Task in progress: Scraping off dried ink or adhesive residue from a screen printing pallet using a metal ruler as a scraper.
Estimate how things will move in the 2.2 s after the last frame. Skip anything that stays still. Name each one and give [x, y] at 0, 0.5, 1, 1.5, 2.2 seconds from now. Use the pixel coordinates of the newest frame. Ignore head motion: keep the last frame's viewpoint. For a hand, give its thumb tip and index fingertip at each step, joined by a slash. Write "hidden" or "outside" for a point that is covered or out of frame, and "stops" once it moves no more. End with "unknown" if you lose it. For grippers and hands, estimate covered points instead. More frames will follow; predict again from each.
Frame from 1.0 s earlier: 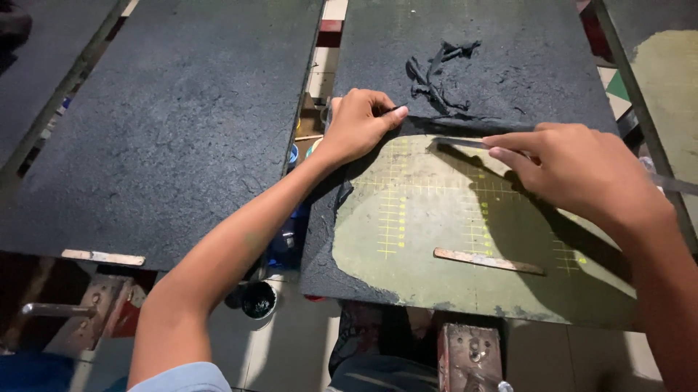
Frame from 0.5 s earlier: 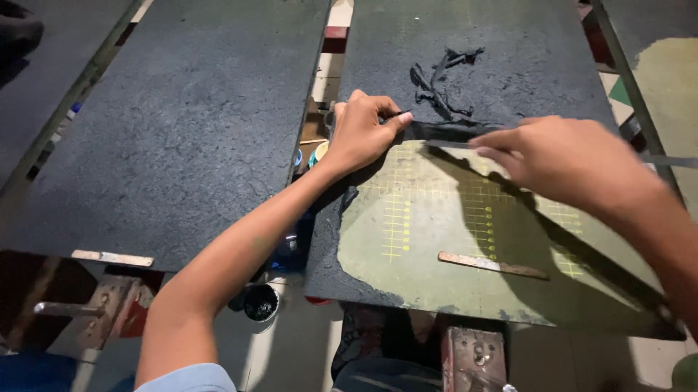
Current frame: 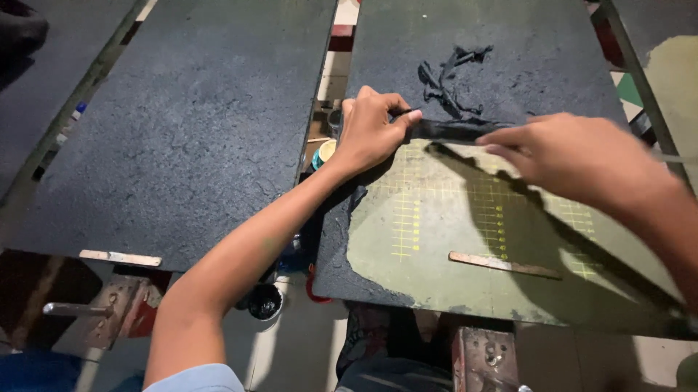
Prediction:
long metal ruler: [573, 150] [563, 163] [555, 168] [636, 167] [622, 216]
rolled flap of dark ink residue: [469, 130] [464, 131] [462, 129] [463, 134] [500, 132]
left hand: [420, 116]/[410, 125] [419, 115]/[410, 124] [418, 113]/[408, 122] [393, 76]/[398, 120] [453, 137]/[434, 125]
right hand: [491, 152]/[481, 147] [477, 155]/[465, 147] [475, 158]/[459, 144] [545, 162]/[544, 156] [495, 185]/[488, 164]

